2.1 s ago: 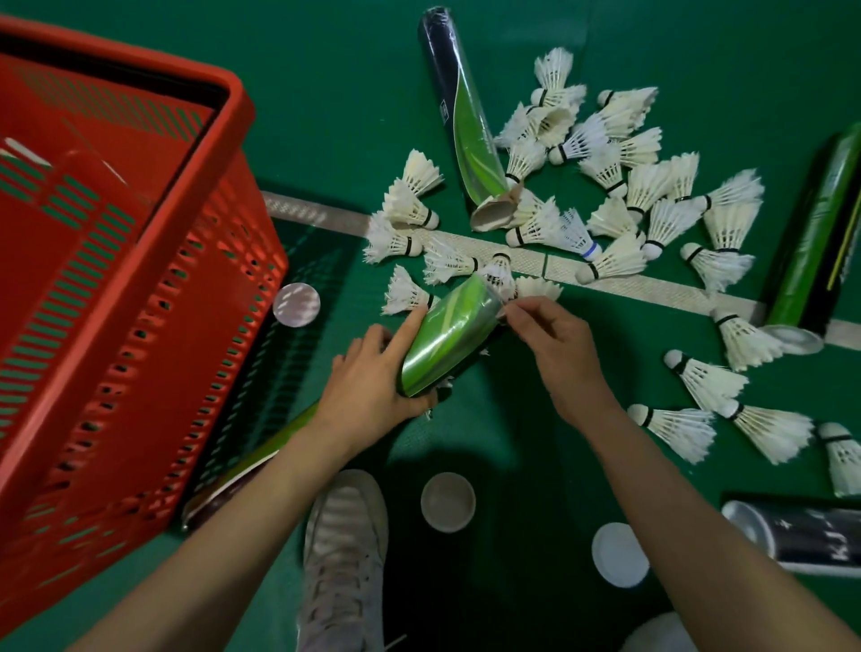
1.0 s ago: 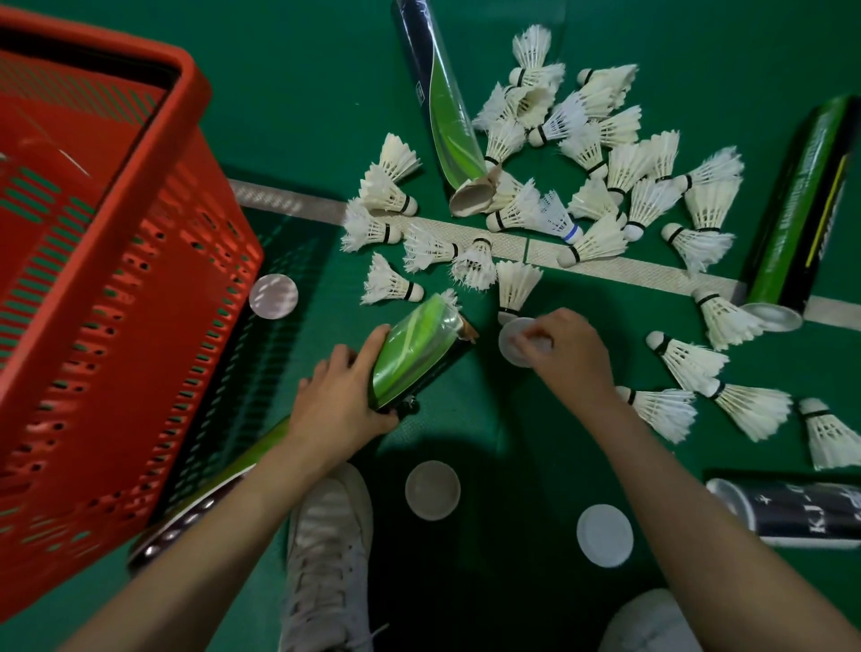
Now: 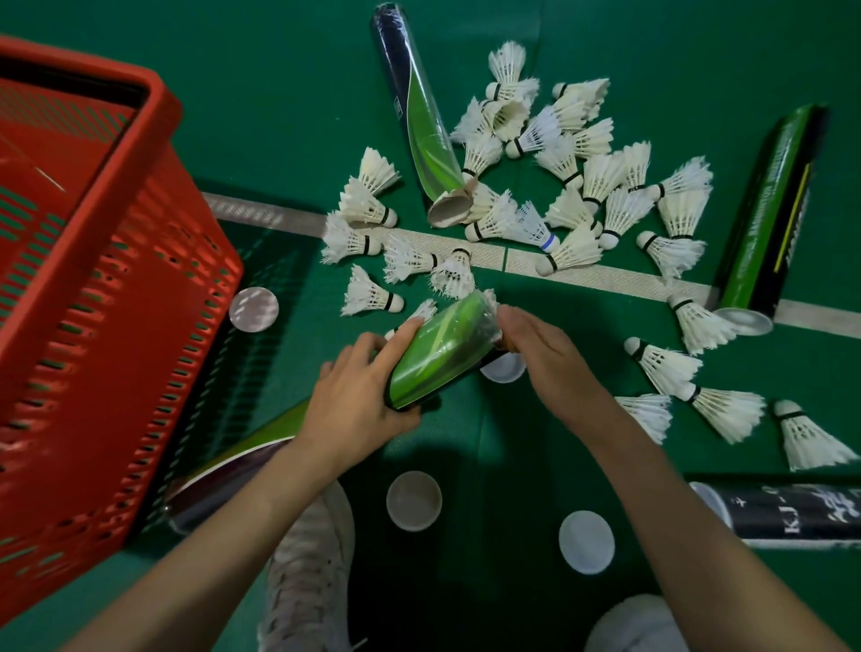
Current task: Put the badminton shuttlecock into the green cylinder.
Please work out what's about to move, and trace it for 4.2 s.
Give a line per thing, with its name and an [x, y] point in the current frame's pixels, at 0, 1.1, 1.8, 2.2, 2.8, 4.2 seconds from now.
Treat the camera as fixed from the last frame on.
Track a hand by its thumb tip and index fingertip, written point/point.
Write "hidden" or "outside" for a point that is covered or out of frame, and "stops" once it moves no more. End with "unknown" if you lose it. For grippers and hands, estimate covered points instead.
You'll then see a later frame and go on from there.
green and black shuttlecock tube: [334, 410] [312, 431] [284, 415] [308, 427] [352, 428] [432, 369]
translucent plastic tube lid: [503, 363] [503, 363] [495, 363] [491, 363] [546, 356] hidden
white plastic tube lid: hidden [139, 536] hidden hidden [162, 532] [162, 532]
white feather shuttlecock: [417, 317] [417, 317] [441, 338] [465, 311] stops
left hand: [421, 411]/[416, 311] [417, 417]/[408, 320] [376, 392]/[353, 299] [405, 408]/[393, 314] [447, 424]/[451, 329] [417, 427]/[405, 337]
right hand: [494, 309]/[467, 324] [449, 347]/[474, 298] [442, 332]/[443, 318] [483, 386]/[497, 337] [543, 311]/[502, 307] [545, 267]/[573, 273]

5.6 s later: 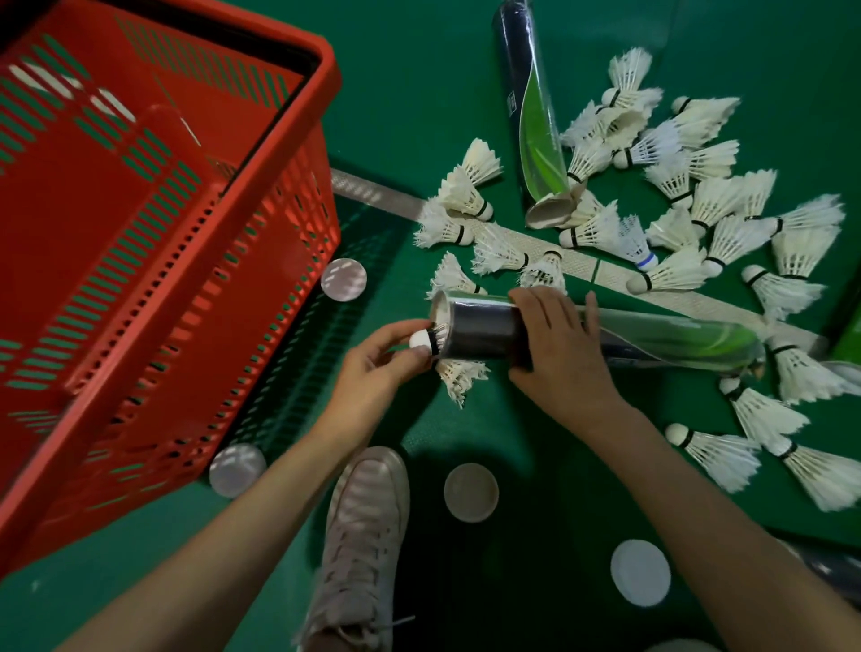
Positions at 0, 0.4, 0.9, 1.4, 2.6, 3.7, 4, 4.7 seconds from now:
green and black shuttlecock tube: [599, 336] [618, 342] [612, 359] [576, 361] [601, 352] [612, 346] [615, 342] [614, 338]
white plastic tube lid: [237, 470] [237, 470] [237, 470] [232, 473] [405, 360] [458, 319] [459, 313] [458, 302]
black-feathered shuttlecock: [428, 341] [406, 317] [487, 296] [487, 296] hidden hidden hidden hidden
left hand: [427, 354]/[435, 328] [371, 299]/[390, 299] [376, 321]/[373, 314] [302, 486]/[291, 446] [417, 384]/[400, 325] [486, 339]/[456, 279] [477, 326]/[456, 280] [448, 299]/[450, 267]
right hand: [509, 360]/[511, 290] [537, 381]/[538, 307] [536, 409]/[525, 333] [492, 411]/[473, 348] [520, 393]/[511, 320] [519, 370]/[532, 293] [519, 363]/[534, 289] [527, 354]/[545, 282]

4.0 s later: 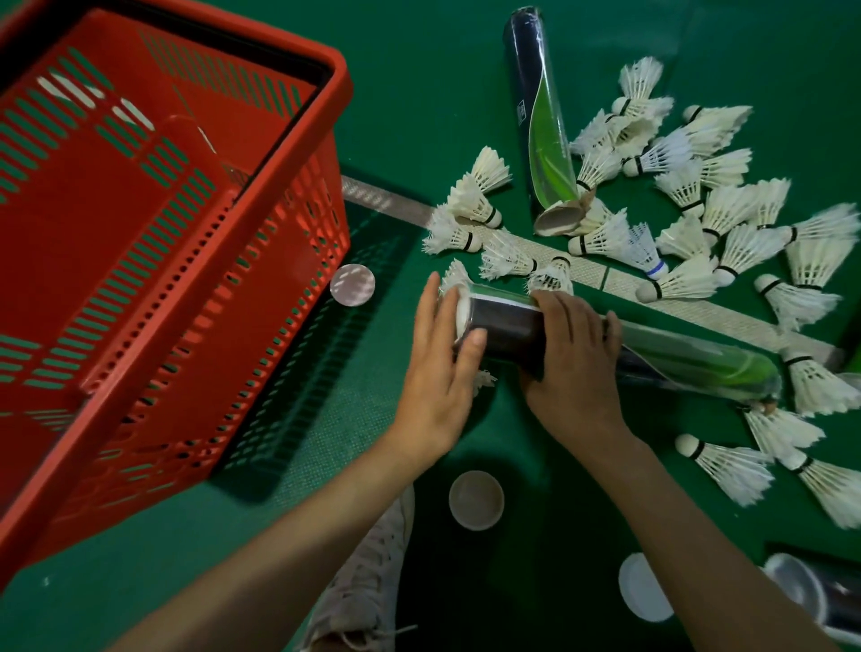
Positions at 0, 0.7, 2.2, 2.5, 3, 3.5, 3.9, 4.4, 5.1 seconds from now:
green and black shuttlecock tube: [619, 350] [617, 345] [614, 350] [616, 346] [614, 342] [618, 353] [603, 284] [550, 247] [598, 429]
left hand: [477, 331]/[458, 284] [449, 303]/[452, 272] [468, 299]/[449, 262] [472, 296]/[450, 254] [476, 323]/[448, 287] [477, 314]/[460, 310] [484, 387]/[461, 304] [461, 383]/[440, 332] [571, 458]/[574, 393]
right hand: [521, 369]/[537, 294] [529, 360]/[547, 288] [520, 371]/[538, 293] [519, 365]/[534, 291] [517, 353]/[532, 288] [523, 361]/[526, 291] [508, 360]/[481, 301] [534, 250]/[580, 236] [592, 419]/[657, 398]

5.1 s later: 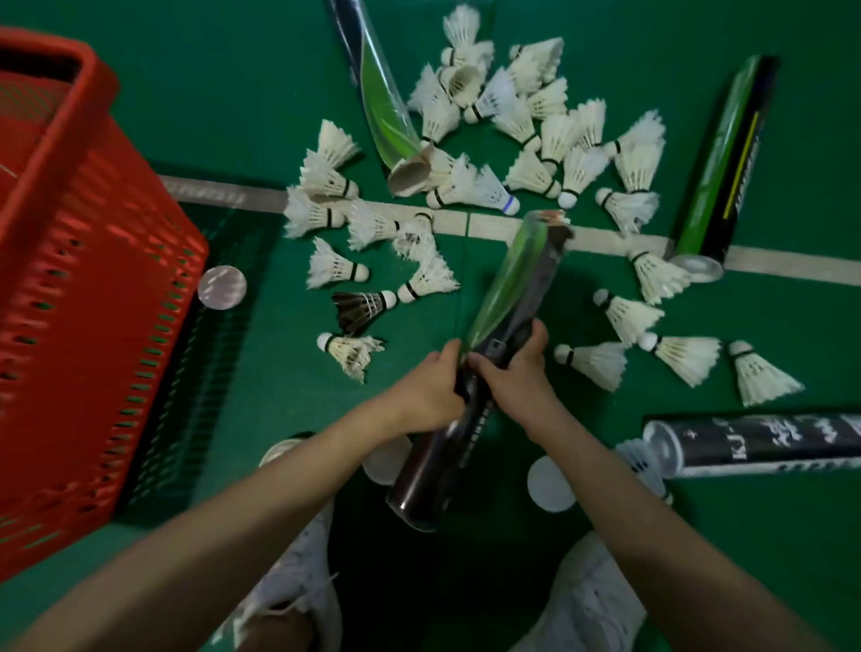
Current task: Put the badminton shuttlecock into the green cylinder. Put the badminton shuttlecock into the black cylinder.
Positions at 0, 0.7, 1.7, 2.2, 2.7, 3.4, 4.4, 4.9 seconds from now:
green and black shuttlecock tube: [487, 360] [445, 376] [462, 394] stops
black tube with white lettering: [774, 445] [774, 445] [832, 442] [844, 334] [705, 221] [538, 193] [429, 291] [339, 350]
left hand: [460, 392]/[456, 333] [483, 365]/[449, 294] [653, 455]/[651, 419] [738, 361]/[681, 324] [652, 377]/[603, 322] [449, 363]/[428, 246] [424, 340]/[417, 255] [407, 367]/[409, 277]
right hand: [470, 351]/[526, 318] [501, 363]/[490, 327] [726, 410]/[819, 453] [785, 309]/[851, 347] [640, 272]/[704, 257] [509, 183]/[504, 193] [538, 210]/[537, 237] [572, 296]/[579, 291]

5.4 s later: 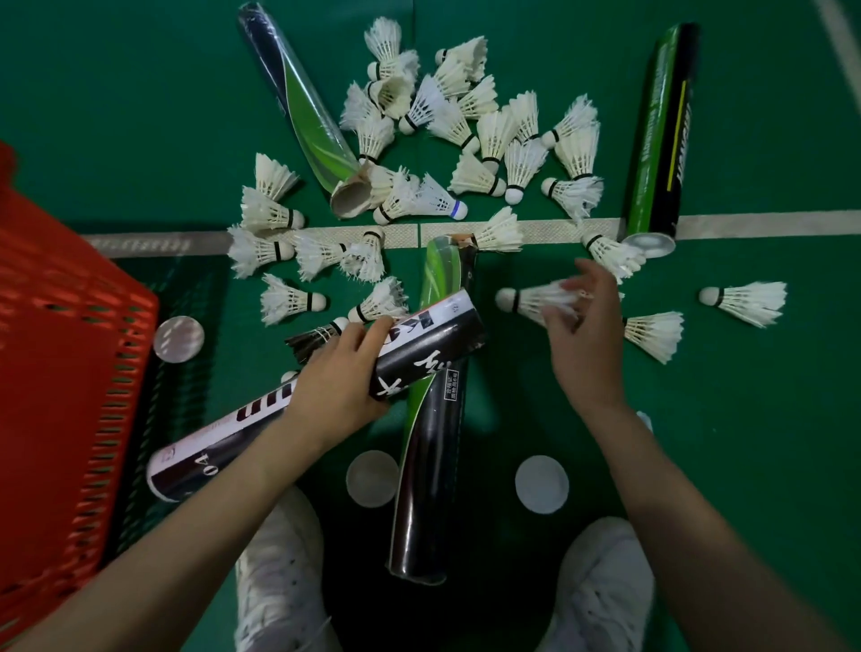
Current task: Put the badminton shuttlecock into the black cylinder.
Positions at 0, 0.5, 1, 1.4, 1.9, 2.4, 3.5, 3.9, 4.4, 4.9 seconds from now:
black tube with white lettering: [318, 397] [304, 408] [225, 415] [208, 428] [229, 434] [214, 413] [304, 392] [343, 384] [337, 391] [345, 387]
white feather shuttlecock: [381, 301] [381, 301] [382, 303] [388, 285] hidden hidden hidden hidden hidden hidden
white feather shuttlecock: [541, 301] [463, 315] hidden hidden hidden hidden hidden hidden hidden hidden
white feather shuttlecock: [363, 257] [363, 257] [363, 257] [363, 257] [363, 257] [362, 258] [440, 262] hidden hidden hidden
white feather shuttlecock: [592, 303] [592, 303] [592, 303] [592, 303] [592, 303] [592, 303] [592, 303] [585, 295] [546, 270] hidden
left hand: [388, 402]/[388, 316] [375, 410]/[367, 323] [306, 402]/[267, 320] [285, 411]/[249, 331] [314, 422]/[282, 334] [293, 395]/[253, 322] [376, 394]/[355, 300] [423, 385]/[409, 296] [426, 393]/[412, 303] [431, 389]/[416, 295]
right hand: [551, 305]/[572, 260] [535, 280]/[534, 261] [396, 297]/[388, 293] [385, 274]/[381, 274] [347, 295]/[344, 275] [364, 268]/[363, 261] [461, 267]/[417, 282] [579, 284]/[579, 279] [565, 264]/[565, 260] [505, 251]/[496, 225]

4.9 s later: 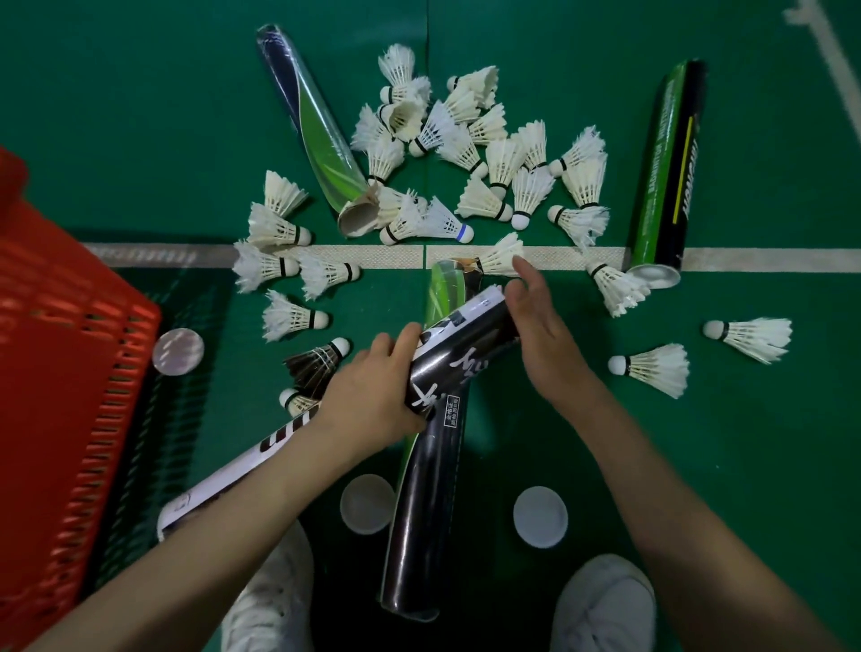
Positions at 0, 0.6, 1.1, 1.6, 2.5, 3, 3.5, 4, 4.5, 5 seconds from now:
black tube with white lettering: [343, 410] [412, 430] [386, 438] [372, 405] [322, 369] [282, 359] [299, 353] [280, 379] [276, 396] [256, 396]
white feather shuttlecock: [654, 367] [649, 362] [623, 327] hidden hidden hidden hidden hidden hidden hidden
white feather shuttlecock: [498, 257] [498, 257] [498, 257] [498, 257] [482, 234] [408, 196] hidden hidden hidden hidden
left hand: [431, 416]/[420, 320] [501, 427]/[498, 334] [484, 433]/[480, 339] [463, 400]/[459, 308] [387, 364]/[362, 272] [370, 343]/[343, 255] [361, 330]/[328, 253] [361, 357]/[329, 274] [360, 378]/[338, 284] [342, 365]/[307, 282]
right hand: [512, 282]/[503, 254] [631, 358]/[640, 344] [650, 329]/[643, 321] [570, 265]/[542, 260] [490, 221]/[491, 219] [429, 182]/[408, 178] [453, 230]/[427, 199] [450, 214]/[457, 214] [411, 227]/[399, 224] [413, 228]/[413, 224]

